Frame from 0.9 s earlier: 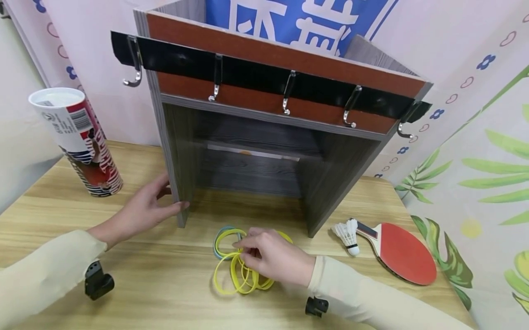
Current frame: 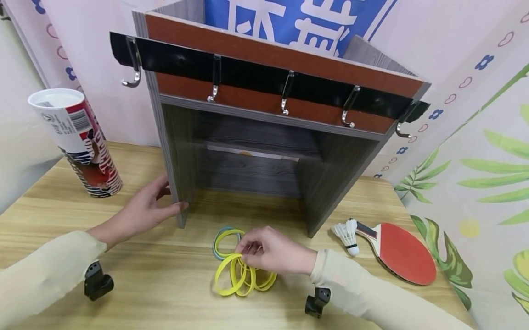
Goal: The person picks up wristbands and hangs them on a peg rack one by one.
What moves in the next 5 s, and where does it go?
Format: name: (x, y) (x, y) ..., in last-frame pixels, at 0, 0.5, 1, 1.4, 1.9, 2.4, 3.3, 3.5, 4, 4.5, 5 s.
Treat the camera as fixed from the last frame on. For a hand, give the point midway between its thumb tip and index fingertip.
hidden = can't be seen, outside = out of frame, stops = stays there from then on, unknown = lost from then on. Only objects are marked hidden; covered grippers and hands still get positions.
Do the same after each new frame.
yellow silicone wristband: (230, 275) (222, 270) (205, 241) (182, 199) (139, 124) (138, 106) (131, 107) stops
right hand: (234, 259) (229, 256) (218, 233) (204, 195) (174, 142) (170, 128) (167, 145) (179, 153) (214, 197) (240, 246) (242, 259)

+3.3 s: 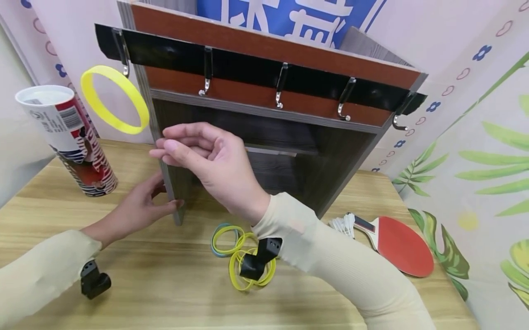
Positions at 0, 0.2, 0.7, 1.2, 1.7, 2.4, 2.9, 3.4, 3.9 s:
yellow silicone wristband: (241, 270) (241, 270) (241, 270) (241, 270) (243, 272) (244, 271) (238, 266) (215, 231) (200, 179)
right hand: (159, 142) (172, 150) (210, 194) (238, 242) (240, 256) (242, 257) (240, 253) (223, 218) (217, 171)

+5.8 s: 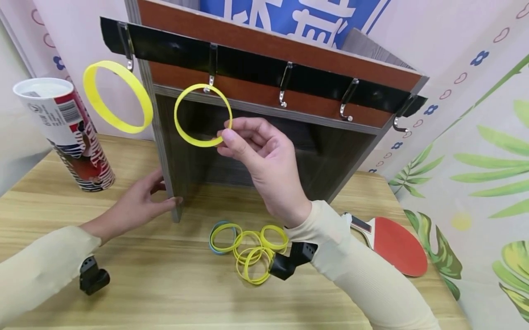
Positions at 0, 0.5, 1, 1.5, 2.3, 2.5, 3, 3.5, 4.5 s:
yellow silicone wristband: (258, 266) (258, 266) (258, 266) (259, 264) (261, 266) (261, 266) (261, 252) (256, 218) (273, 145)
right hand: (220, 134) (228, 150) (239, 216) (251, 249) (256, 251) (259, 250) (264, 236) (264, 207) (289, 141)

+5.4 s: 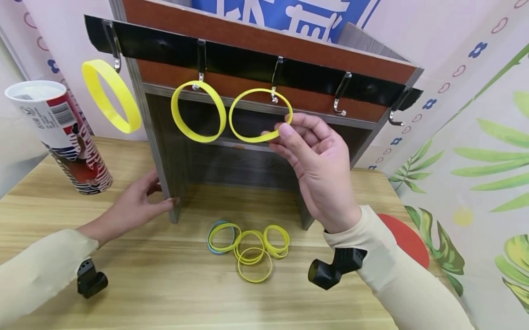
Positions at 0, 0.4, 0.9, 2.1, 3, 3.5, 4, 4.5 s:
yellow silicone wristband: (255, 266) (255, 266) (255, 266) (255, 266) (256, 266) (258, 265) (254, 258) (257, 240)
right hand: (275, 126) (272, 133) (274, 136) (240, 239) (244, 250) (247, 248) (251, 243) (259, 225)

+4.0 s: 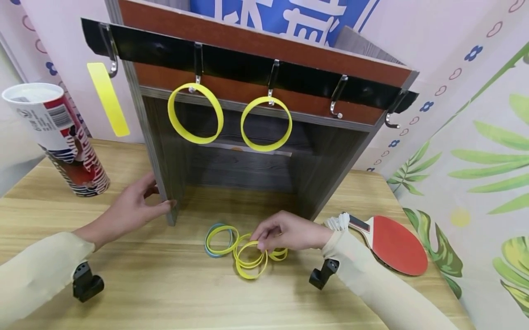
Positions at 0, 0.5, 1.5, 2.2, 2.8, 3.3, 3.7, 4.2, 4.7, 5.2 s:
yellow silicone wristband: (252, 260) (255, 243) (303, 168) (326, 130) (322, 135) (326, 133) stops
right hand: (249, 245) (257, 228) (315, 160) (337, 135) (324, 146) (294, 166) (254, 200) (229, 223) (223, 229) (226, 225)

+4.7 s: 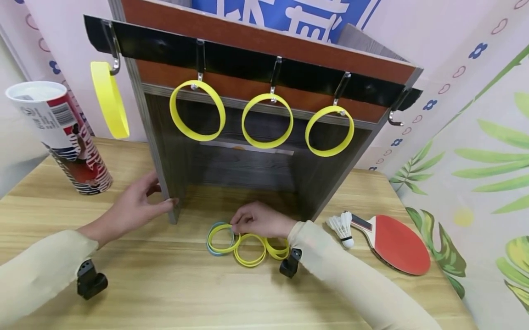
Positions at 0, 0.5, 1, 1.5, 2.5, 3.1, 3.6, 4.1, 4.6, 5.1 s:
yellow silicone wristband: (224, 238) (225, 236) (226, 231) (238, 232) (343, 180) (397, 133) (383, 140) (376, 140) (381, 140) (381, 140)
right hand: (225, 228) (227, 224) (231, 218) (243, 217) (354, 172) (410, 129) (393, 141) (383, 151) (367, 166) (311, 215)

